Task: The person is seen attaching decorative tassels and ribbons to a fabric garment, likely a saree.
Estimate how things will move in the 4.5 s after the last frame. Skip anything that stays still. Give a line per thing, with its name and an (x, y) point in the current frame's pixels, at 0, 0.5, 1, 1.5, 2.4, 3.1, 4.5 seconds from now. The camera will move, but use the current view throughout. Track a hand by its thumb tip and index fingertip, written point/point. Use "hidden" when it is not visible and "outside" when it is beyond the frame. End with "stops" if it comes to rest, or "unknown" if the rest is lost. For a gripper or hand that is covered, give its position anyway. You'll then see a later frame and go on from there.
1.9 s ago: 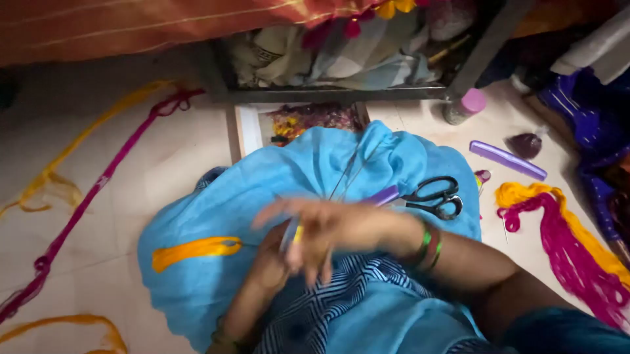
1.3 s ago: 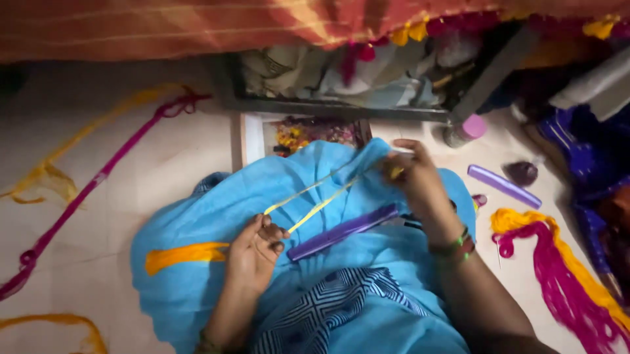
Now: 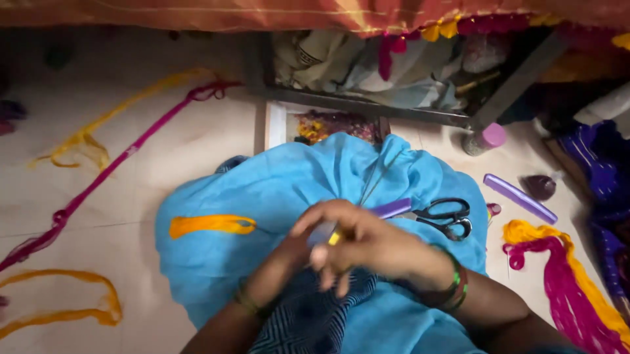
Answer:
gold thread spool: (328, 236) (390, 233) (506, 186) hidden hidden hidden hidden
gold thread strands: (372, 185) (376, 191) (337, 183) (351, 179) (394, 193) (377, 152) (362, 160)
black-handled scissors: (428, 217) (428, 217) (428, 217) (428, 217) (428, 217) (478, 251) (377, 201)
left hand: (336, 235)/(351, 227) (332, 216)/(328, 218) (284, 183)/(293, 191) (315, 179)/(323, 185) (382, 193)/(385, 190) (366, 155)/(366, 160) (351, 165)/(346, 166)
right hand: (314, 270)/(293, 245) (362, 230)/(360, 225) (498, 184)/(500, 192) (415, 163)/(430, 125) (455, 150)/(445, 159) (483, 290)/(477, 268) (383, 255)/(389, 243)

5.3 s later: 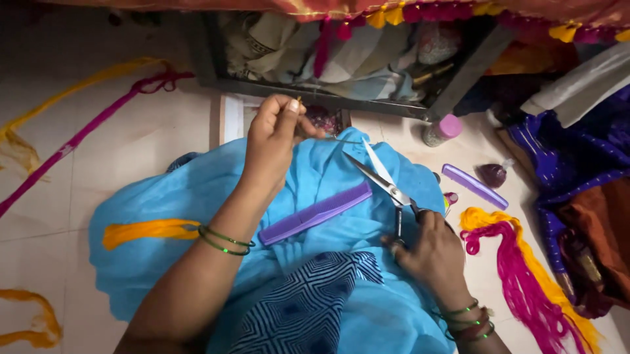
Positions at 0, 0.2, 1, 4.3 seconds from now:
gold thread strands: (320, 133) (324, 120) (342, 144) outside
black-handled scissors: (398, 196) (393, 183) (407, 168) (366, 234)
left hand: (295, 103)/(302, 112) (310, 103)/(318, 112) (316, 121)/(323, 131) outside
right hand: (385, 242)/(421, 217) (376, 223)/(409, 205) (389, 199)/(409, 204) outside

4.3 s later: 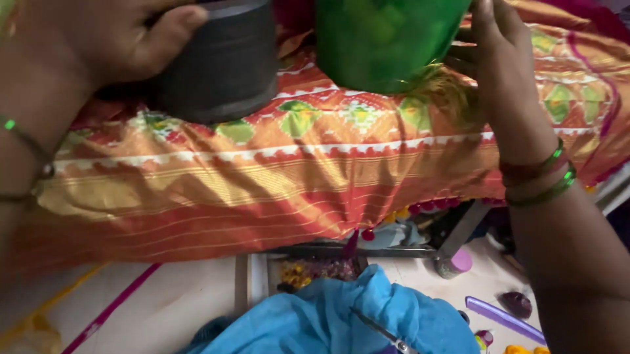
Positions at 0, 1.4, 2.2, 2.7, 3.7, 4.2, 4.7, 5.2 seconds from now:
red and gold saree: (330, 172) (330, 172) (337, 164) (343, 176) (351, 172) (334, 173) (334, 169) (338, 169)
long magenta tassel: (350, 246) (350, 246) (365, 272) (372, 286) (381, 293) (359, 286) stops
black round container: (217, 61) hidden hidden (211, 119) (211, 119) (211, 119) (211, 119) hidden
green plastic container: (386, 41) hidden hidden hidden (375, 83) (375, 83) (375, 83) hidden
left hand: (200, 19)/(181, 12) (246, 190)/(224, 160) (374, 235)/(370, 231) (358, 259)/(360, 255) (372, 250)/(378, 253) (370, 246)/(374, 238) (372, 247)/(376, 254) (356, 242)/(366, 242)
right hand: (481, 3)/outside (543, 167)/(545, 168) (401, 291)/(398, 282) (371, 244)/(367, 245) (380, 253)/(368, 265) (426, 157)/(428, 150) (383, 274)/(378, 274) (486, 274)/(485, 281)

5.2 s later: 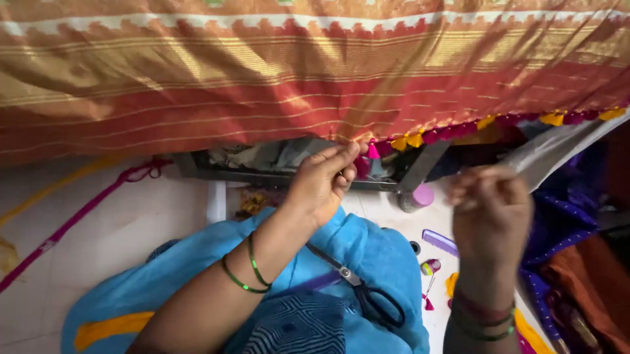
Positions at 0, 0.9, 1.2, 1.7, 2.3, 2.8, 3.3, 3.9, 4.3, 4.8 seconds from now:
red and gold saree: (340, 69) (334, 70) (330, 69) (339, 70) (339, 54) (333, 46) (335, 42) (334, 50) (347, 50) (347, 43)
long magenta tassel: (361, 165) (370, 168) (370, 170) (371, 168) (349, 171) (359, 161) (359, 162) (360, 163) (362, 148) (365, 148)
left hand: (352, 148)/(363, 149) (364, 151)/(377, 153) (365, 149)/(377, 151) (368, 150)/(378, 153) (366, 150)/(368, 152) (361, 149)/(366, 150) (348, 137)/(350, 136) (361, 143)/(364, 144) (359, 152)/(360, 147) (358, 145)/(357, 137)
right hand: (485, 180)/(482, 187) (368, 190)/(389, 175) (367, 193)/(386, 176) (378, 195)/(379, 193) (378, 154)/(378, 147) (359, 144)/(340, 131) (338, 120)/(342, 112) (369, 127)/(369, 114) (398, 165)/(384, 153) (355, 126)/(348, 119)

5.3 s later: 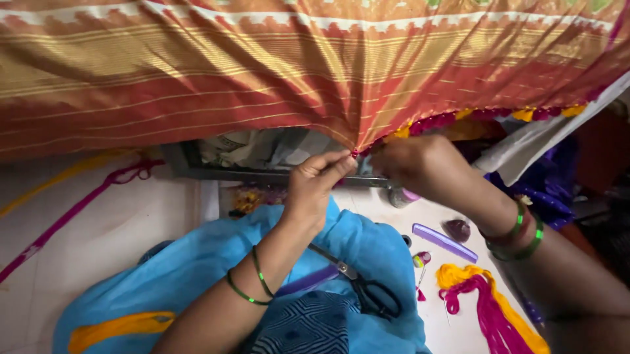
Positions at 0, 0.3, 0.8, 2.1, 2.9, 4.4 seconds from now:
red and gold saree: (345, 59) (342, 66) (340, 60) (350, 70) (350, 69) (345, 69)
long magenta tassel: (352, 157) (349, 165) (343, 179) (356, 173) (347, 171) (357, 180)
left hand: (348, 163)/(349, 155) (349, 164)/(345, 156) (353, 160)/(353, 158) (340, 142)/(337, 154) (337, 146)/(338, 156) (358, 155)/(361, 157)
right hand: (388, 172)/(375, 164) (353, 150)/(339, 144) (363, 150)/(363, 144) (364, 155)/(362, 159) (360, 155)/(358, 159) (393, 198)/(394, 194)

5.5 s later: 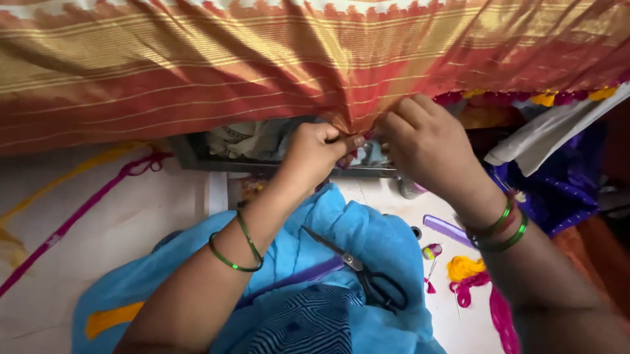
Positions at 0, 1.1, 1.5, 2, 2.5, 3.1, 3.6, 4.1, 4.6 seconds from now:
red and gold saree: (340, 51) (335, 41) (342, 33) (343, 28) (358, 38) (351, 37) (382, 38) (369, 43) (367, 45)
long magenta tassel: (346, 159) (352, 140) (354, 132) (360, 135) (365, 137) (373, 136) (380, 135) (367, 153) (360, 156)
left hand: (361, 139)/(360, 143) (355, 138)/(352, 136) (351, 135)/(352, 130) (344, 132)/(345, 123) (361, 142)/(362, 136) (349, 139)/(346, 133) (378, 141)/(377, 135) (359, 130)/(353, 128) (364, 146)/(352, 145)
right hand: (391, 141)/(378, 126) (366, 121)/(358, 102) (382, 145)/(375, 136) (349, 110)/(339, 105) (390, 140)/(384, 129) (349, 120)/(339, 114) (392, 133)/(392, 128) (375, 133)/(374, 136) (370, 134)/(369, 139)

